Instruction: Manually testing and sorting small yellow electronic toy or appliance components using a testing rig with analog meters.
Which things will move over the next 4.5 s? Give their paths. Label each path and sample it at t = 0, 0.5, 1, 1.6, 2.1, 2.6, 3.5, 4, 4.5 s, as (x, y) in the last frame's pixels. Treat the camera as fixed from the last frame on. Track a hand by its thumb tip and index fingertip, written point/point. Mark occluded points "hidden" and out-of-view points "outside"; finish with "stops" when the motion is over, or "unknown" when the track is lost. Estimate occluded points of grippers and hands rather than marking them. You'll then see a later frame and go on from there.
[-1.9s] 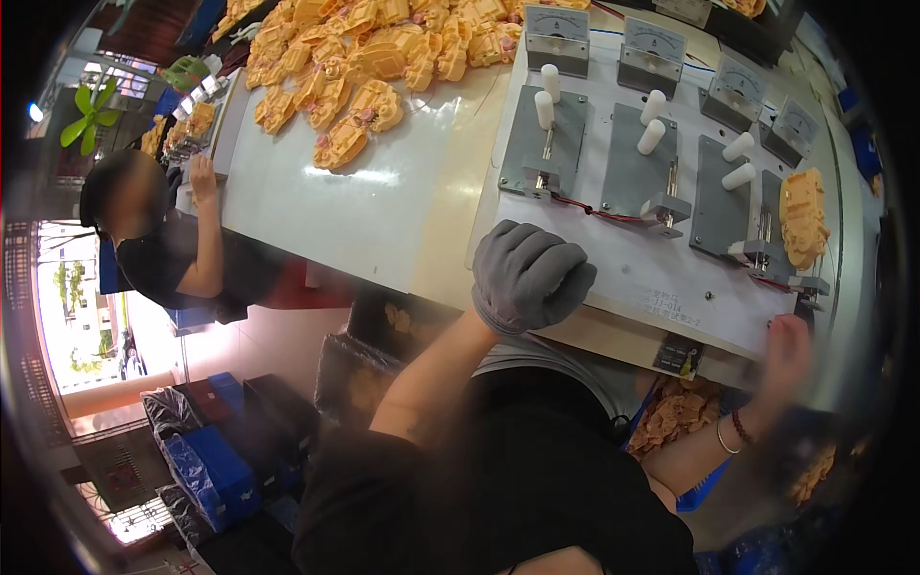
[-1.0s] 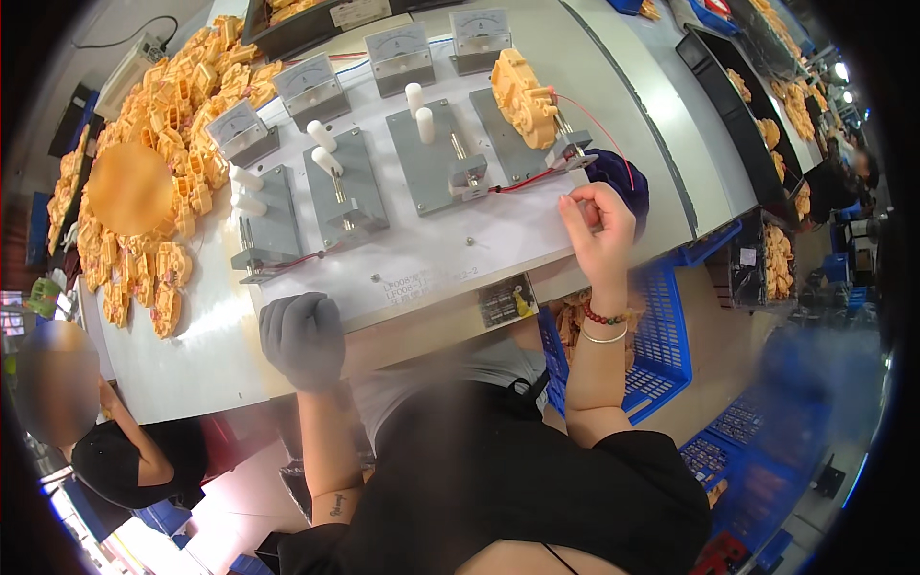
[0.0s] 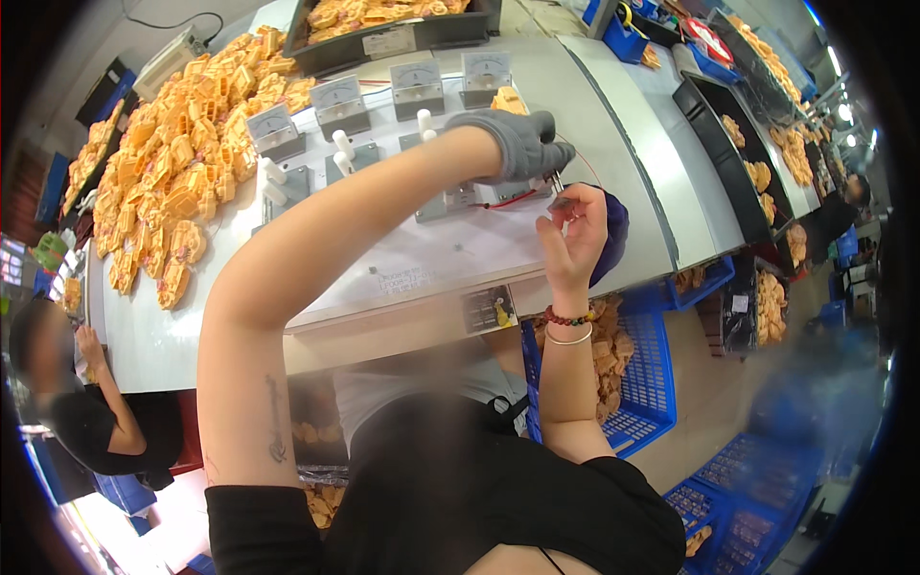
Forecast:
yellow plastic gearbox: (509, 105) (329, 357) (252, 498) hidden hidden hidden hidden hidden hidden
yellow plastic gearbox: (172, 285) (172, 285) (172, 285) (172, 285) (173, 278) (232, 158) (259, 167) (251, 190) (263, 197)
left hand: (555, 154)/(539, 143) (569, 113)/(553, 96) (237, 497)/(243, 493) (161, 391)/(154, 376) (187, 287)/(168, 277) (220, 176)/(217, 136) (263, 222)/(279, 193) (225, 193)/(254, 154) (179, 219)/(153, 211)
right hand: (542, 217)/(561, 196) (580, 200)/(591, 173) (592, 199)/(606, 157) (480, 292)/(476, 250) (500, 339)/(498, 323) (290, 300)/(290, 228) (300, 318)/(266, 275) (303, 320)/(268, 273) (370, 309)/(365, 237)

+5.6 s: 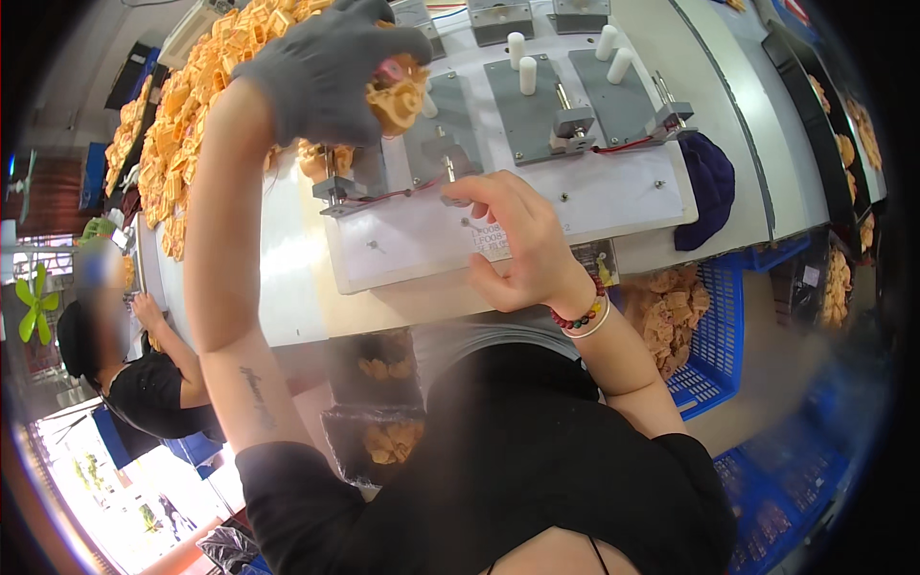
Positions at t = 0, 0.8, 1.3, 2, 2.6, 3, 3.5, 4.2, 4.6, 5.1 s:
yellow plastic gearbox: (395, 95) (461, 107) stops
yellow plastic gearbox: hidden (256, 100) (259, 110) (384, 36) (535, 91) (547, 79) (530, 76) stops
yellow plastic gearbox: hidden hidden hidden hidden (271, 153) (271, 153) (281, 155) (376, 90) (595, 15) (609, 19)
left hand: (368, 108)/(412, 46) (259, 68)/(232, 30) (269, 120)/(248, 110) (351, 57)/(355, 8) (522, 83)/(586, 68) (566, 132)/(618, 42) (304, 162)/(267, 136) (344, 129)/(380, 40) outside (631, 96)/(687, 91)
right hand: (485, 249)/(456, 194) (538, 260)/(555, 196) (612, 265)/(612, 244) (554, 194)/(572, 137) (561, 224)/(572, 166) (570, 223)/(579, 157) (697, 262)/(706, 222) (669, 166)/(693, 136) (653, 169)/(674, 147) (652, 178)/(676, 151)

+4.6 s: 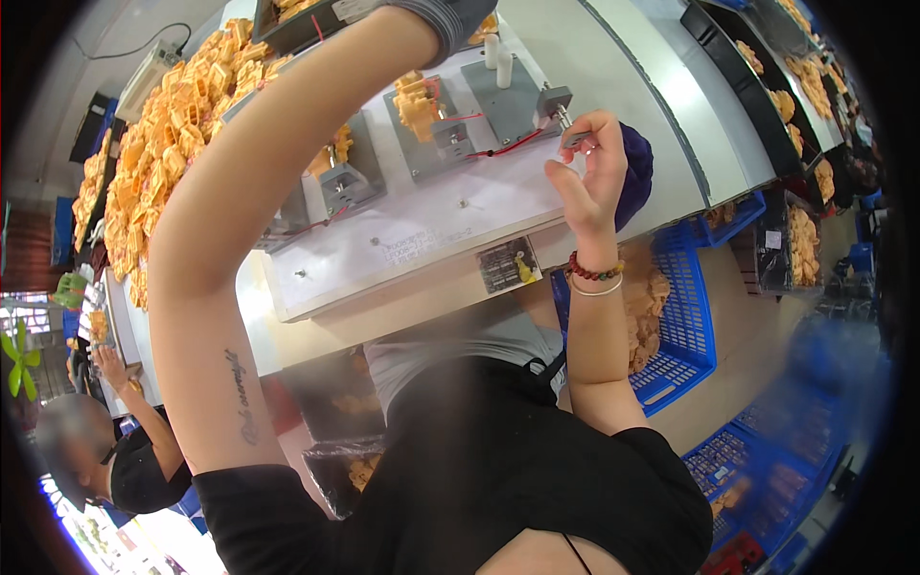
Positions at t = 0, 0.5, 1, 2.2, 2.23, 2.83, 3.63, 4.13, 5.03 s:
yellow plastic gearbox: (483, 27) (490, 27) (508, 67) stops
left hand: (466, 5)/outside (519, 95)/(578, 78) (552, 34)/(580, 35) (356, 266)/(344, 269) (372, 259)/(360, 259) (391, 253)/(382, 251) (401, 249)/(389, 247) (406, 250)/(393, 246) (402, 244)/(393, 240)
right hand: (553, 160)/(570, 134) (553, 169)/(573, 137) (555, 164)/(573, 128) (486, 216)/(491, 205) (481, 216)/(486, 207) (486, 211)/(492, 207) (492, 209)/(495, 202) (495, 206)/(497, 199) (495, 199)/(498, 194)

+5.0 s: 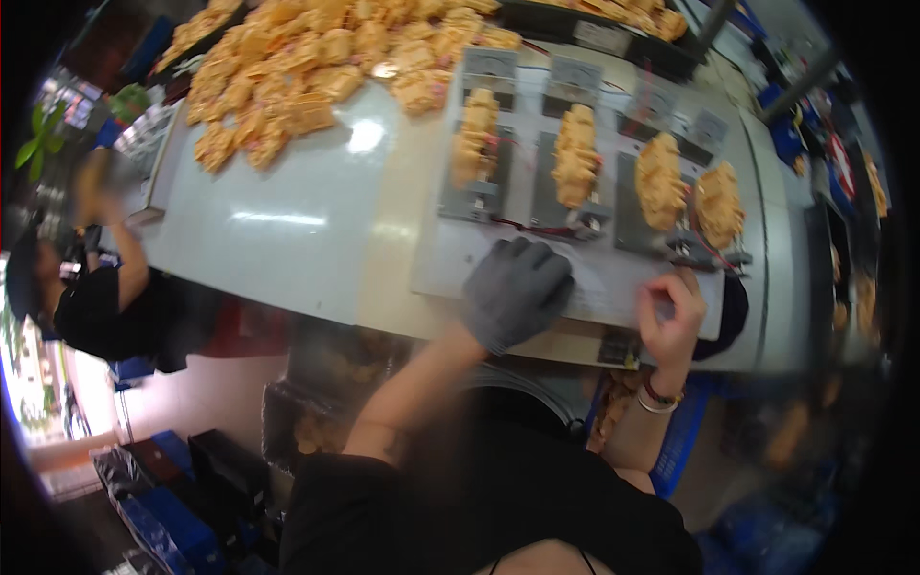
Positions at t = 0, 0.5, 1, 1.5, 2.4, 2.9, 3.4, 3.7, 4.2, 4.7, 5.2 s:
left hand: (561, 284)/(558, 276) (493, 258)/(495, 251) (478, 247)/(480, 240) (473, 251)/(477, 243) (464, 248)/(465, 241) (464, 247)/(465, 242) (452, 258)/(459, 248) (452, 263)/(458, 251) (464, 251)/(463, 246) (579, 275)/(572, 267) (495, 263)/(482, 258)
right hand: (647, 292)/(652, 290) (643, 291)/(649, 290) (644, 287)/(650, 286) (644, 289)/(650, 290) (642, 293)/(647, 289) (641, 291)/(647, 288) (642, 291)/(648, 288) (642, 291)/(650, 290) (647, 290)/(650, 289) (715, 302)/(717, 295) (660, 298)/(660, 291)

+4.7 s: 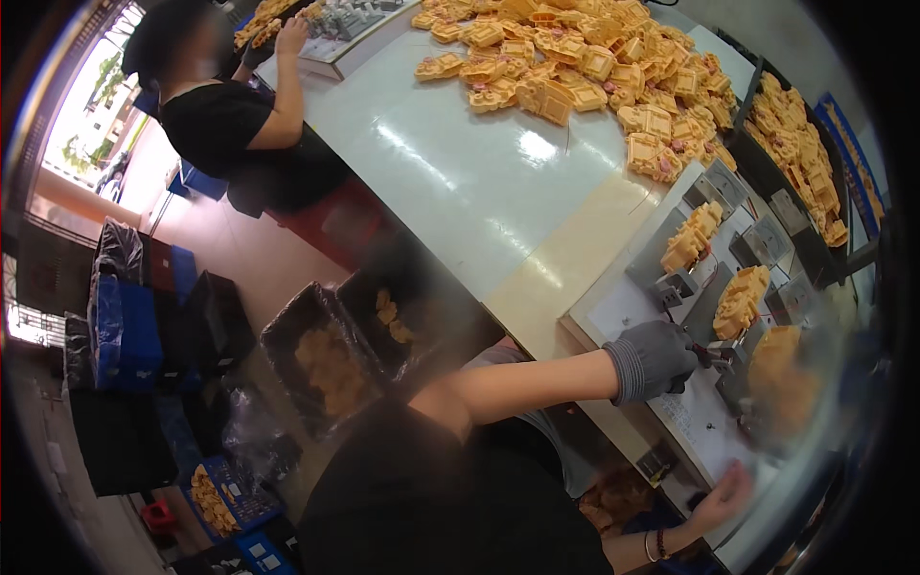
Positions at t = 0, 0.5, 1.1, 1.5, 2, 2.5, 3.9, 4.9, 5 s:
left hand: (673, 384)/(671, 375) (628, 333)/(623, 323) (630, 321)/(613, 324) (630, 322)/(614, 325) (617, 323)/(617, 318) (617, 318)/(618, 311) (708, 241)/(699, 222) (622, 308)/(634, 305) (627, 310)/(639, 306)
right hand: (735, 471)/(739, 467) (712, 440)/(716, 435) (695, 409)/(698, 410) (693, 406)/(697, 408) unknown

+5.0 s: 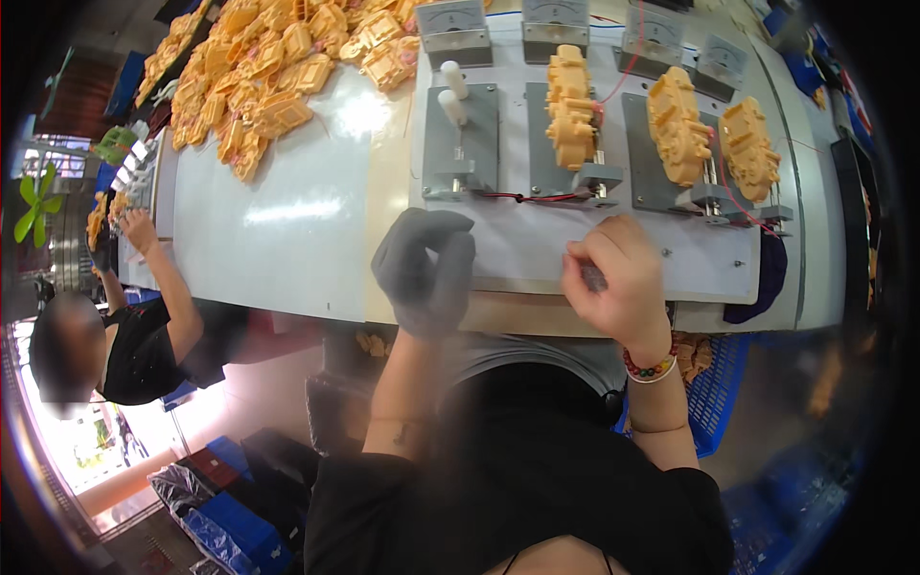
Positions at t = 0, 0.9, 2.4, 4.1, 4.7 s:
right hand: (577, 260)/(584, 261) (583, 252)/(586, 246) (562, 275)/(582, 198) (666, 257)/(677, 251) (666, 253)/(674, 246)

